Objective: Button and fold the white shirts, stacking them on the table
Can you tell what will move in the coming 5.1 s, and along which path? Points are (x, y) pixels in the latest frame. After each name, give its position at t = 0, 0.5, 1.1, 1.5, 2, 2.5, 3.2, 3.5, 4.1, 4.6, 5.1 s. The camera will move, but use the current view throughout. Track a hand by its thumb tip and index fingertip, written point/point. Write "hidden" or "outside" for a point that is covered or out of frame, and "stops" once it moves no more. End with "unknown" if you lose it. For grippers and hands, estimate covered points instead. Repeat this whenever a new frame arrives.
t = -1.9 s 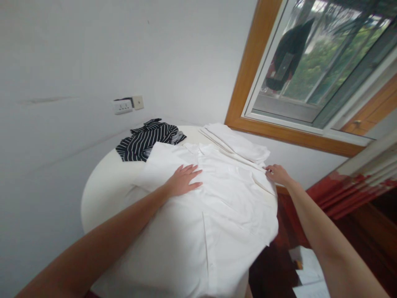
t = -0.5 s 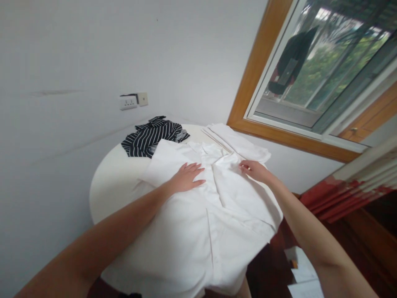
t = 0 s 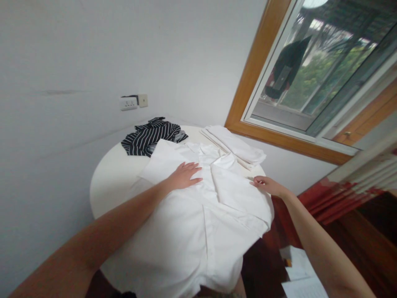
right hand: (252, 183)/(259, 188) (203, 170)/(209, 177) (226, 151)/(226, 150) (227, 156)/(226, 153) (235, 147)/(237, 146) (232, 153)/(230, 156) (237, 154)/(233, 149) (244, 186)/(241, 168) (252, 177)/(252, 175) (251, 177)/(244, 174) (220, 165)/(219, 158)

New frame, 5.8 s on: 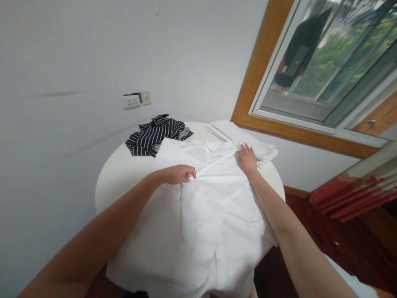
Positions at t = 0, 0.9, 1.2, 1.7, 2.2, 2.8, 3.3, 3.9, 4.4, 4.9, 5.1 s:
right hand: (241, 157)/(237, 153) (239, 157)/(237, 155) (239, 158)/(237, 155) (240, 158)/(237, 154) (240, 157)/(237, 154) (229, 160)/(224, 157) (229, 168)/(228, 160) (234, 167)/(233, 160) (233, 167)/(232, 160) (218, 156)/(222, 150) (218, 154)/(222, 149)

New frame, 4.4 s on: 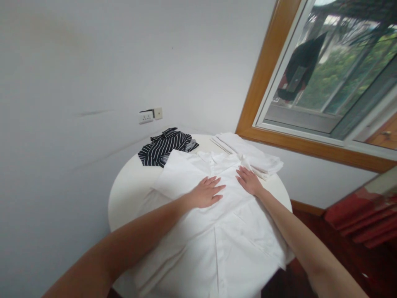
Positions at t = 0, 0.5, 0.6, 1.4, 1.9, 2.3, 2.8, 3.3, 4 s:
white button-up shirt: (209, 223) (208, 221) (207, 221) (207, 221) (207, 223) (206, 224) (206, 225) (207, 221) (209, 215)
left hand: (222, 197)/(226, 186) (222, 197)/(226, 186) (222, 197)/(225, 186) (217, 186)/(220, 177) (199, 165)/(199, 159) (197, 162)/(194, 156) (193, 161)/(191, 156) (193, 157)/(192, 155) (199, 152)/(197, 150)
right hand: (238, 178)/(237, 171) (224, 166)/(227, 160) (223, 165)/(227, 160) (223, 162)/(225, 158) (223, 162)/(225, 158) (224, 162)/(225, 158) (224, 162)/(225, 158) (228, 159)/(229, 156) (229, 155)/(227, 152)

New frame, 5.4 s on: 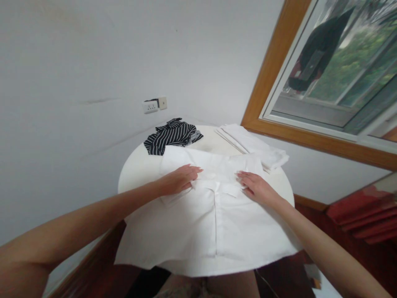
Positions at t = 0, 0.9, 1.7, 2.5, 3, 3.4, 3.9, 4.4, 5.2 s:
left hand: (191, 182)/(196, 183) (178, 154)/(174, 153) (168, 145)/(167, 147) (173, 145)/(168, 147) (178, 146)/(173, 140) (199, 163)/(202, 158) (201, 166)/(201, 156) (192, 161)/(190, 152) (177, 151)/(175, 146)
right hand: (246, 188)/(237, 182) (257, 160)/(257, 157) (254, 152)/(256, 155) (255, 154)/(254, 150) (251, 154)/(249, 151) (209, 164)/(208, 156) (204, 162)/(205, 154) (217, 160)/(217, 153) (245, 156)/(244, 152)

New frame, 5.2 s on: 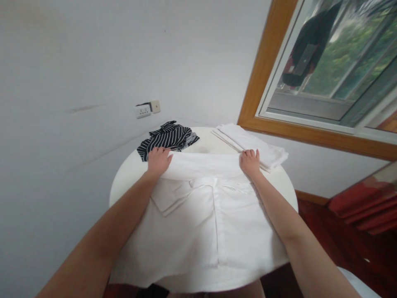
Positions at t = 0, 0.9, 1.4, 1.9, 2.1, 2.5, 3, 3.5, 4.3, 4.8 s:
white button-up shirt: (208, 209) (210, 209) (205, 195) (205, 196) (205, 196) (206, 199) (208, 198) (210, 200) (208, 198) (207, 196)
left hand: (173, 156)/(171, 151) (170, 153)/(165, 153) (157, 144)/(152, 145) (160, 149)/(155, 144) (158, 150)/(155, 142) (192, 175)/(196, 172) (198, 252)/(205, 240) (211, 245)/(214, 241) (187, 236)/(196, 214) (186, 246)/(194, 217)
right hand: (243, 157)/(243, 152) (255, 152)/(254, 149) (243, 144)/(244, 142) (216, 168)/(211, 166) (210, 203)/(200, 194) (214, 205)/(205, 200) (225, 249)/(217, 241) (237, 228)/(227, 224) (223, 217)/(217, 199) (225, 200)/(220, 195)

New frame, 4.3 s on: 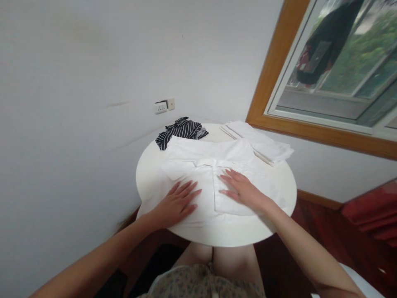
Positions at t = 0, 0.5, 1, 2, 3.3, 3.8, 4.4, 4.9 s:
white button-up shirt: (212, 179) (211, 177) (211, 179) (213, 177) (207, 154) (207, 155) (210, 155) (211, 156)
left hand: (194, 206)/(201, 190) (192, 213)/(200, 192) (187, 231)/(199, 209) (150, 202)/(164, 200) (168, 143)/(165, 145) (203, 150)/(203, 147) (205, 156)/(204, 150) (194, 151)/(193, 147)
right hand: (224, 194)/(220, 180) (227, 183)/(223, 179) (235, 183)/(233, 183) (271, 210)/(255, 198) (249, 144)/(250, 144) (212, 149)/(213, 146) (222, 151)/(223, 147) (239, 149)/(241, 144)

